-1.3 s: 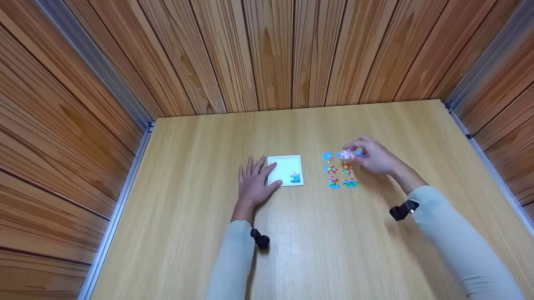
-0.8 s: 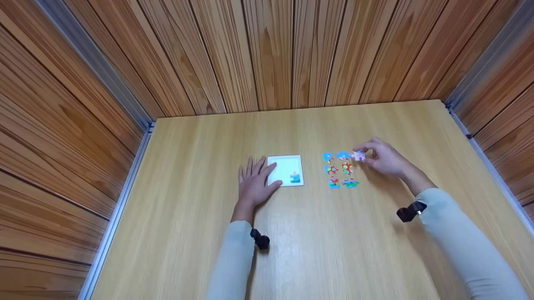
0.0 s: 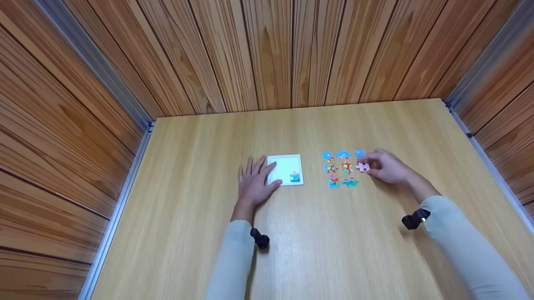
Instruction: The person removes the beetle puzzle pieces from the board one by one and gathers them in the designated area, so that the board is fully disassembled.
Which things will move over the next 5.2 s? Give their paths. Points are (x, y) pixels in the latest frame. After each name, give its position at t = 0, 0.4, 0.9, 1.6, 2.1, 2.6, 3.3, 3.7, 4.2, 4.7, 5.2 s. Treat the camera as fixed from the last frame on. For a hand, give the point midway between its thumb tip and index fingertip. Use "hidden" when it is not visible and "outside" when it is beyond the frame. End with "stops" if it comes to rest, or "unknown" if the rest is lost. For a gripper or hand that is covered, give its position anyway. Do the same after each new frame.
right hand: (366, 168) (366, 168) (365, 167) (345, 165) (326, 167) (309, 172) (297, 176) stops

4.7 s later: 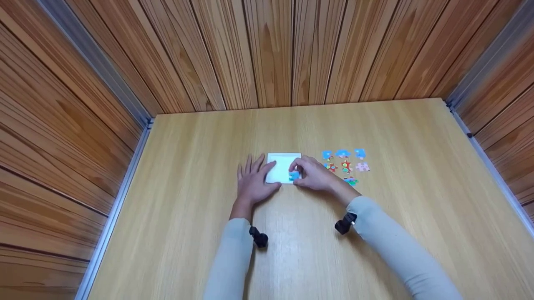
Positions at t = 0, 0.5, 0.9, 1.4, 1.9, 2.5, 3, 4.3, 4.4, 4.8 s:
blue and green corner puzzle piece: (294, 176) (295, 175) (295, 175) (298, 172) (307, 171) (320, 167) (333, 165) (366, 171) (367, 172) (367, 178)
right hand: (296, 178) (295, 178) (295, 178) (299, 175) (307, 172) (320, 169) (333, 168) (366, 173) (367, 175) (367, 180)

